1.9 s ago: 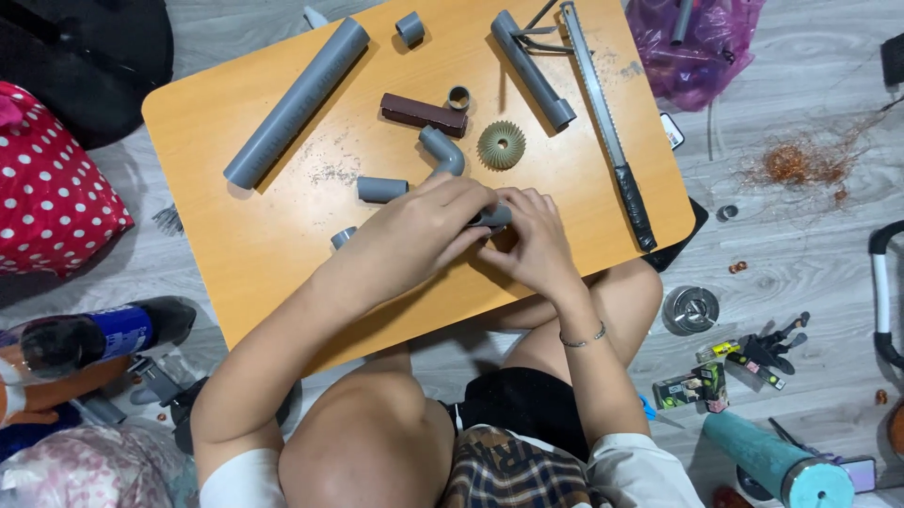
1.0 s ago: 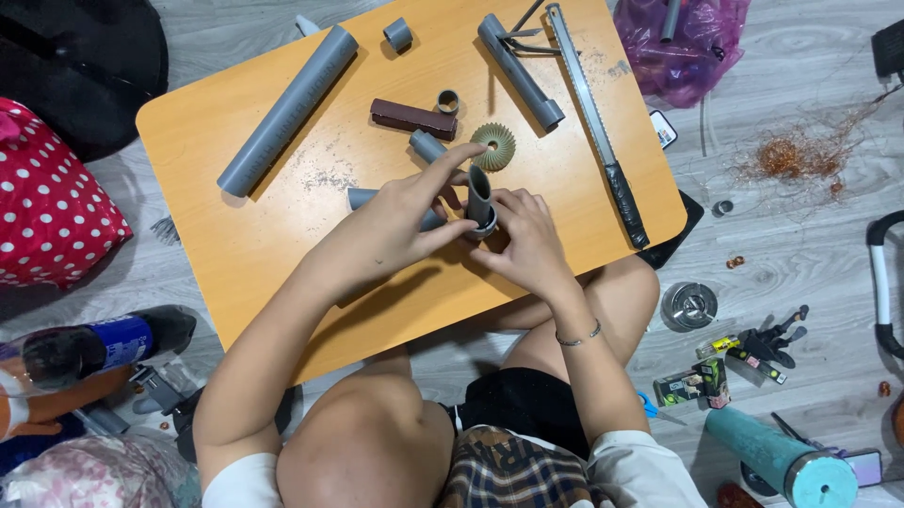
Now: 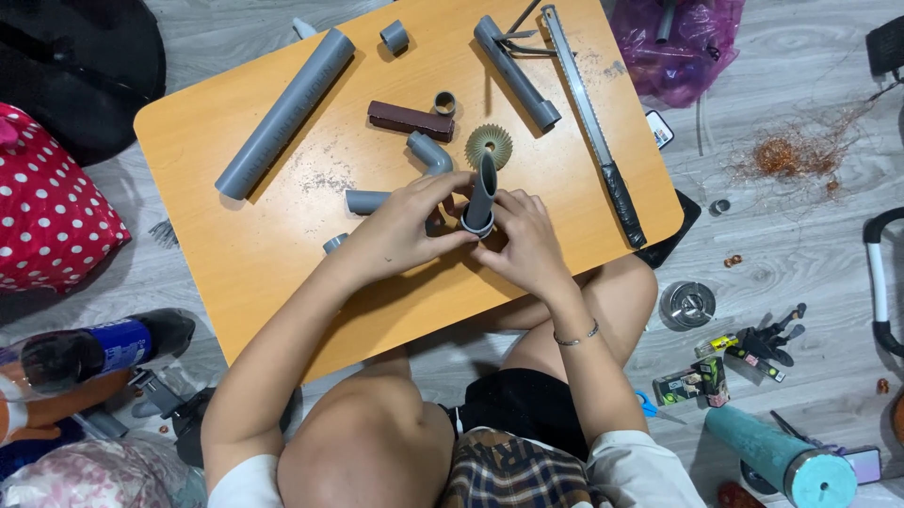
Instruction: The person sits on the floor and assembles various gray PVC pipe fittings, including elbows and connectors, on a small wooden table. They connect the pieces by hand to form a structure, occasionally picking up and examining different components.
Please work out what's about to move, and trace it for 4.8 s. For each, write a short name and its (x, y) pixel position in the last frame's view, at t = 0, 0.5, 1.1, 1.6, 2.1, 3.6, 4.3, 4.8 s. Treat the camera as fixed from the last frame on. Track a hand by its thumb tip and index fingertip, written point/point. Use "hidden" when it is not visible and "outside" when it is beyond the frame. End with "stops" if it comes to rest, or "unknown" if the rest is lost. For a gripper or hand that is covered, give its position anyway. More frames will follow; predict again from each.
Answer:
left hand: (471, 237)/(477, 175) (475, 242)/(482, 197) (480, 238)/(475, 198) (477, 243)/(475, 199) (479, 248)/(469, 200) stops
right hand: (470, 248)/(480, 230) (476, 247)/(481, 230) (482, 239)/(482, 226) (482, 250)/(484, 209) (472, 244)/(477, 239) (466, 238)/(493, 231) stops

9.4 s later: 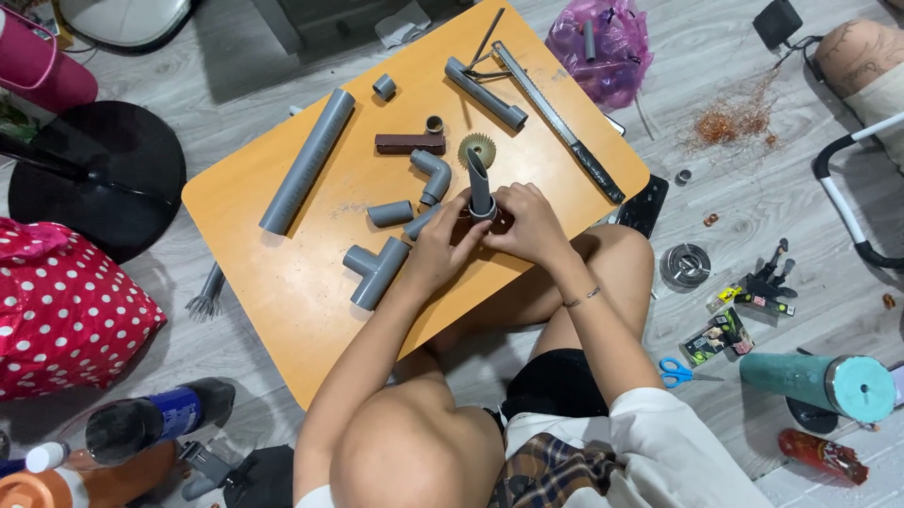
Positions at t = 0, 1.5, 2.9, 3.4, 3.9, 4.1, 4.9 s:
right hand: (478, 230)/(487, 209) (469, 207)/(462, 169) (475, 209)/(488, 173) (475, 209)/(487, 178) (478, 209)/(490, 180) (473, 211)/(482, 185) (473, 209)/(480, 183)

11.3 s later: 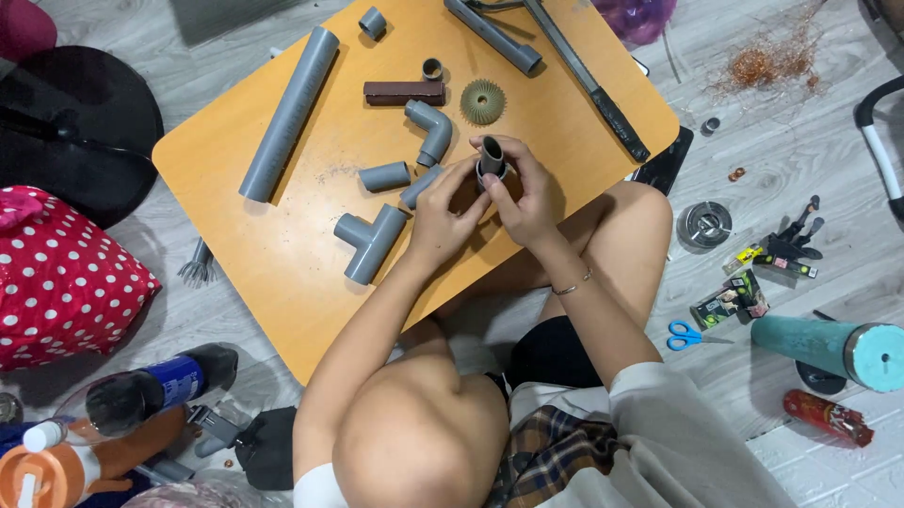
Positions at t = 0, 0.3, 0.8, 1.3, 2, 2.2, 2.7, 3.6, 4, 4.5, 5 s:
gray PVC pipe with slanted cut end: (492, 157) (488, 153) (489, 152) (490, 154) (503, 127) (521, 128) (521, 153) (480, 156) (473, 152) (489, 159) (488, 161)
right hand: (486, 173)/(484, 147) (487, 171)/(482, 145) (487, 172)/(483, 145) (486, 172)/(482, 145) (504, 152)/(497, 135) (515, 149)/(519, 125) (511, 164)/(510, 138) (479, 175)/(482, 147) (479, 174)/(485, 146) (488, 173)/(488, 148) (487, 175)/(484, 150)

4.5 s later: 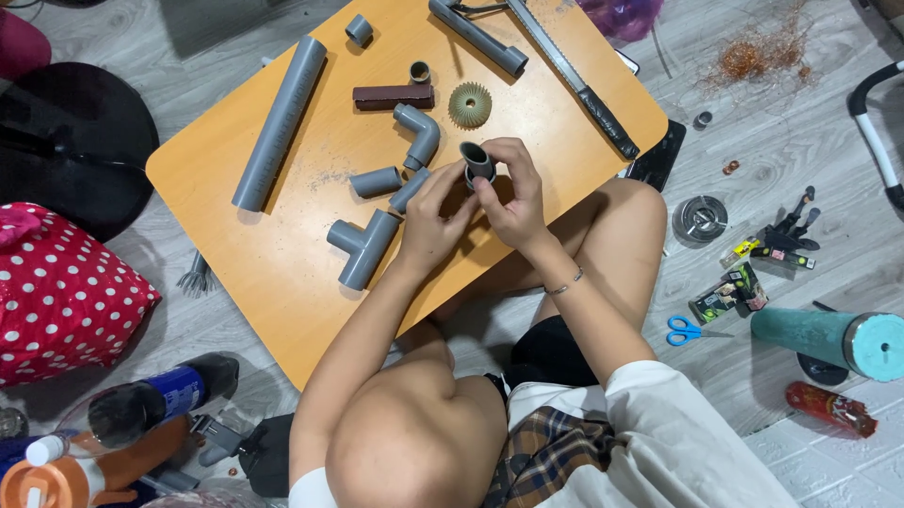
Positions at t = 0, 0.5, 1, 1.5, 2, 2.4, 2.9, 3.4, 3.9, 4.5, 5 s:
gray PVC pipe with slanted cut end: (476, 161) (474, 163) (474, 162) (473, 164) (473, 164) (471, 163) (504, 141) (495, 147) (440, 174) (429, 159) (425, 158)
gray PVC socket on maroon base: (479, 176) (478, 177) (477, 177) (477, 178) (478, 177) (478, 176) (459, 165) (455, 167) (447, 179) (439, 172) (438, 170)
left hand: (482, 194)/(472, 158) (479, 195)/(469, 158) (480, 197)/(469, 162) (480, 197)/(468, 159) (479, 197)/(468, 159) (478, 196)/(468, 159) (471, 182)/(452, 149) (470, 185)/(452, 152) (459, 194)/(439, 156) (455, 184)/(432, 154) (451, 181)/(418, 145)
right hand: (475, 174)/(474, 150) (475, 177)/(471, 151) (473, 177)/(471, 156) (472, 181)/(469, 157) (473, 180)/(470, 155) (472, 179)/(471, 152) (499, 154)/(499, 132) (488, 157)/(494, 130) (435, 185)/(435, 155) (439, 140)/(440, 98) (406, 90)/(395, 69)

